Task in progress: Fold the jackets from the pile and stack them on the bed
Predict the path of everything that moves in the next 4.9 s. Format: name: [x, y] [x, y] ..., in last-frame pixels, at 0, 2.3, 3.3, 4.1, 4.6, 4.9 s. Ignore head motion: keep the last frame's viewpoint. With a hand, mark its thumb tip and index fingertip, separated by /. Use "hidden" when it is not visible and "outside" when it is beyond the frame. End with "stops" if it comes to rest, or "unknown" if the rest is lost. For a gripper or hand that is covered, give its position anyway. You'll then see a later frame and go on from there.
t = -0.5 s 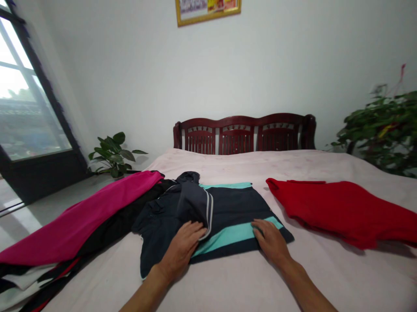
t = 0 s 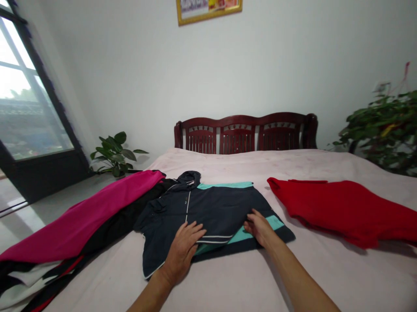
navy jacket with teal panels and white stripes: [214, 217] [212, 219] [213, 220] [218, 226] stops
left hand: [196, 244]/[206, 232] [178, 249]/[169, 253] [184, 256]/[194, 239] [211, 233]/[210, 220] [183, 227]/[185, 218] [180, 195]/[181, 190]
right hand: [245, 214]/[248, 206] [263, 199]/[264, 202] [269, 222]/[276, 218] [222, 237]/[220, 221] [255, 226]/[253, 217] [248, 197]/[245, 193]

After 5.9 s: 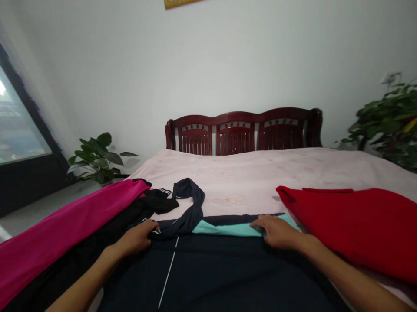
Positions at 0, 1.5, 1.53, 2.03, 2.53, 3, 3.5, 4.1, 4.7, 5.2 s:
navy jacket with teal panels and white stripes: [215, 264] [204, 275] [205, 275] [209, 271] [211, 269] [215, 270] [215, 270] [218, 276] [214, 277] [216, 283]
left hand: [146, 242]/[159, 233] [176, 225]/[178, 232] [175, 224]/[178, 233] [174, 241]/[173, 243] [161, 236]/[165, 236] [159, 244]/[162, 243] [158, 222]/[164, 224] [175, 217]/[179, 207] [180, 230]/[182, 217] outside
right hand: [268, 233]/[249, 225] [215, 238]/[213, 235] [217, 237]/[214, 234] [210, 204]/[209, 200] [251, 240]/[251, 234] [257, 214]/[261, 215] unknown

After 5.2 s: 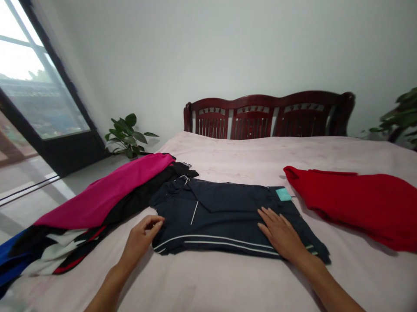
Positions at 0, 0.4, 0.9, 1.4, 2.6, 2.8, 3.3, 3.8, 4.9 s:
navy jacket with teal panels and white stripes: [228, 217] [228, 220] [230, 216] [231, 216] [225, 216] [222, 218] [219, 215] [202, 214] [199, 214]
left hand: [163, 223]/[165, 222] [168, 255]/[170, 247] [169, 233]/[174, 229] [167, 238]/[177, 236] [250, 215]/[246, 202] [265, 212]/[257, 198] [262, 217]/[260, 203] unknown
right hand: [260, 226]/[257, 213] [199, 243]/[195, 240] [218, 233]/[206, 227] [270, 247]/[256, 229] unknown

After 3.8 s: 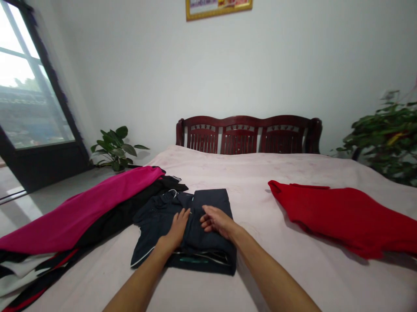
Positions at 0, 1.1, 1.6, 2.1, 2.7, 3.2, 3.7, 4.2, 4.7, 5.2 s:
navy jacket with teal panels and white stripes: [189, 230] [187, 230] [187, 228] [225, 234] [225, 238] [222, 237] [222, 240] [220, 239] [220, 239] [223, 230]
right hand: [203, 208]/[201, 212] [227, 233]/[226, 217] [223, 219]/[219, 208] [262, 214]/[254, 216] [239, 223]/[236, 214] [232, 218]/[228, 218] [213, 212]/[211, 201] [213, 208]/[213, 200] [216, 222]/[213, 208] [220, 246]/[216, 236]

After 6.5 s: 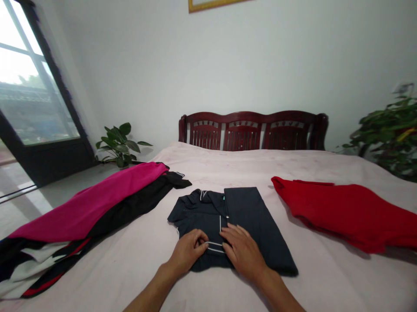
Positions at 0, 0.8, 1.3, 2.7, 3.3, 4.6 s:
navy jacket with teal panels and white stripes: [227, 224] [228, 223] [227, 223] [228, 223] [227, 227] [214, 220]
left hand: [206, 245]/[208, 244] [206, 244]/[208, 244] [206, 244]/[208, 244] [206, 244]/[208, 244] [206, 244]/[207, 244] [220, 217]/[223, 209]
right hand: [225, 244]/[219, 234] [225, 244]/[219, 234] [225, 244]/[219, 234] [226, 243]/[219, 234] [259, 211]/[254, 206] [237, 203]/[224, 192]

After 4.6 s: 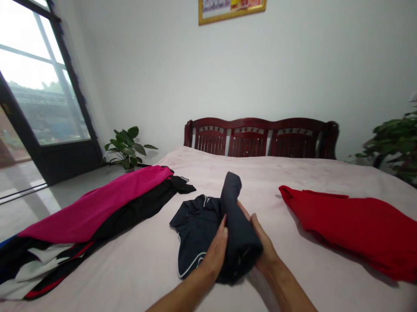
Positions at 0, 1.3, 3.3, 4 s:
navy jacket with teal panels and white stripes: [218, 230] [200, 232] [365, 219] [365, 219]
left hand: [225, 227]/[229, 218] [187, 274]/[202, 244] [191, 258]/[198, 246] [190, 258]/[197, 246]
right hand: [244, 213]/[230, 200] [213, 208]/[220, 201] unknown

